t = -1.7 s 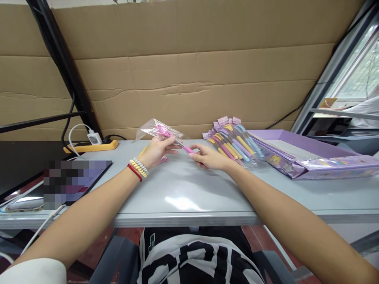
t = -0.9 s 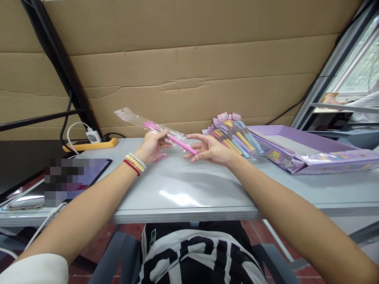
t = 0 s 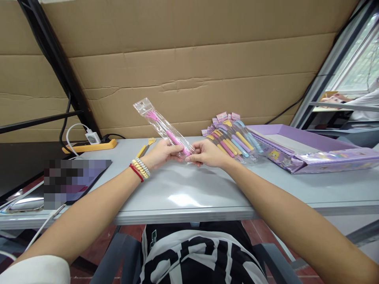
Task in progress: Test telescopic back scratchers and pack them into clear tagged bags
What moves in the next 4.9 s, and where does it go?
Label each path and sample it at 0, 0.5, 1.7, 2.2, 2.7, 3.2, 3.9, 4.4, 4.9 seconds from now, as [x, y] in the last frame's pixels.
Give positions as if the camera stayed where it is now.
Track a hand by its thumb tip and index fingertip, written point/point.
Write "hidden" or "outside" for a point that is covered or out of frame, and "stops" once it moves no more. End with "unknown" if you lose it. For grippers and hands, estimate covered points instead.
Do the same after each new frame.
pink telescopic back scratcher: [169, 134] [167, 136] [168, 138] [179, 135] [190, 132] [160, 113] [174, 131] [172, 121] [183, 139]
clear plastic bag: [165, 129] [163, 131] [165, 135] [178, 129] [192, 125] [162, 107] [176, 128] [174, 117] [187, 136]
small pink paper tag: [161, 156] [161, 156] [161, 156] [161, 156] [161, 156] [161, 156] [161, 156] [185, 165] [198, 156]
left hand: [188, 147]/[187, 151] [182, 151]/[182, 153] [181, 151]/[180, 151] [189, 150]/[190, 154] [191, 165]/[196, 148] [161, 144]/[161, 137] [174, 154]/[171, 150] [172, 148]/[171, 144] [165, 151]/[168, 154]
right hand: [185, 161]/[189, 159] [186, 167]/[181, 144] [186, 161]/[184, 162] [185, 160]/[186, 156] [187, 157]/[189, 155] [190, 155]/[193, 157] [190, 162]/[192, 162] [184, 172]/[182, 161] [198, 159]/[197, 156]

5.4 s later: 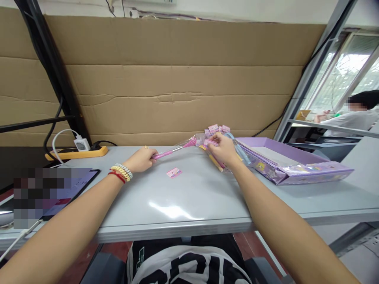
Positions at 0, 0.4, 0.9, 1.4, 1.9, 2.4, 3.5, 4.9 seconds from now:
right hand: [210, 146]/[208, 143] [209, 145]/[211, 146] [211, 140]/[213, 142] [208, 140]/[214, 144] [205, 146]/[210, 148] [207, 146]/[211, 149] [212, 143]/[220, 146] [211, 145]/[215, 142]

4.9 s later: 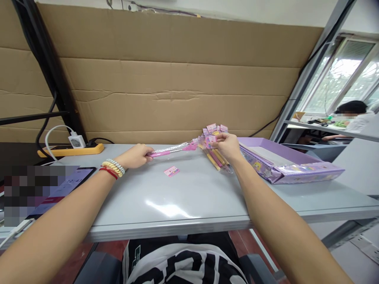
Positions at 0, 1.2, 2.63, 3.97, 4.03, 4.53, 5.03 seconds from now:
pink telescopic back scratcher: [171, 151] [171, 152] [174, 150] [173, 151] [173, 151] [175, 153] [176, 136]
clear plastic bag: [176, 148] [177, 149] [179, 148] [178, 148] [178, 148] [181, 152] [179, 132]
small pink paper tag: [211, 139] [213, 138] [209, 138] [204, 141] [204, 142] [207, 144] [197, 110]
left hand: [150, 159]/[153, 160] [151, 160]/[152, 161] [154, 160]/[154, 162] [153, 161]/[153, 163] [153, 161]/[154, 163] [155, 162]/[156, 164] [167, 158]/[164, 158]
right hand: [209, 144]/[213, 141] [212, 142]/[208, 137] [204, 144]/[208, 139] [204, 139]/[205, 141] [210, 132]/[204, 140] [202, 144]/[206, 148] [200, 140]/[206, 138]

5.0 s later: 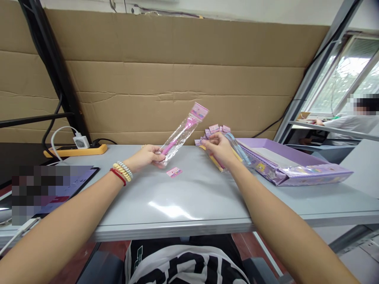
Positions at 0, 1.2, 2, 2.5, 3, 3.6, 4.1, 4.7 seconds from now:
pink telescopic back scratcher: [178, 136] [178, 139] [235, 144] [235, 144] [235, 144] [237, 147] stops
clear plastic bag: [182, 133] [176, 133] [234, 141] [233, 142] [234, 142] [236, 145] stops
small pink paper tag: [200, 110] [168, 107] [227, 125] stops
yellow-clawed metal back scratcher: hidden [141, 151] [141, 151] [141, 151] [141, 151] [141, 151] [151, 155] [169, 162]
right hand: [202, 141]/[208, 138] [183, 164]/[188, 168] [235, 154]/[240, 154] [238, 156]/[237, 145] [232, 153]/[234, 152] [201, 155]/[198, 151] [177, 174]/[172, 168] [181, 171]/[174, 153]

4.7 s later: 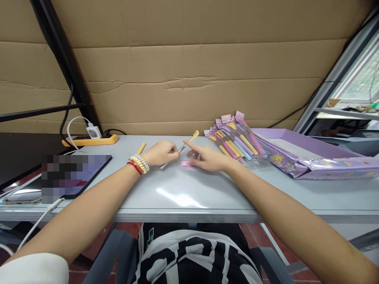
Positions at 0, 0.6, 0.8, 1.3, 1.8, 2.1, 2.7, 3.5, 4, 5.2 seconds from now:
yellow-clawed metal back scratcher: [181, 149] [207, 138] [209, 137] [207, 137] [207, 138] [206, 140] [205, 142] [208, 143] [210, 143] [215, 146]
yellow back scratcher handle: [142, 148] [139, 154] [151, 144] [172, 144] [173, 142] [175, 145] [178, 148] [179, 147] [180, 145] [190, 151]
left hand: [177, 153]/[173, 157] [151, 145]/[142, 149] [154, 147]/[148, 150] [173, 144]/[170, 146] [171, 143]/[167, 145] [173, 145]/[169, 147] [177, 149]/[175, 152] [177, 149]/[180, 148] [179, 148]/[176, 148] [188, 151]/[182, 159]
right hand: [190, 161]/[183, 143] [202, 141]/[203, 140] [203, 140]/[204, 139] [202, 139]/[205, 141] [204, 139]/[207, 143] [204, 140]/[208, 145] [199, 144]/[203, 147] [218, 132]/[219, 135] [219, 133]/[223, 145] [217, 138]/[218, 145]

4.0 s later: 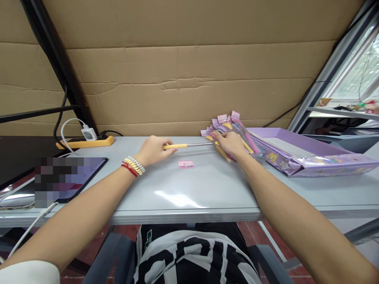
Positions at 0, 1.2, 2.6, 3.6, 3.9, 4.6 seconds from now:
yellow-clawed metal back scratcher: [204, 144] [205, 147] [207, 145] [204, 150] [204, 149] [178, 141]
yellow back scratcher handle: [176, 146] [186, 151] [188, 152] [191, 155] [191, 155] [162, 145]
left hand: [176, 149]/[172, 149] [184, 151]/[179, 159] [189, 155]/[186, 160] [191, 160]/[186, 161] [187, 159]/[182, 160] [165, 145]/[164, 149]
right hand: [216, 133]/[219, 145] [213, 138]/[214, 145] [215, 135]/[218, 143] [210, 140]/[211, 148] [208, 140]/[210, 148] [219, 145]/[220, 147]

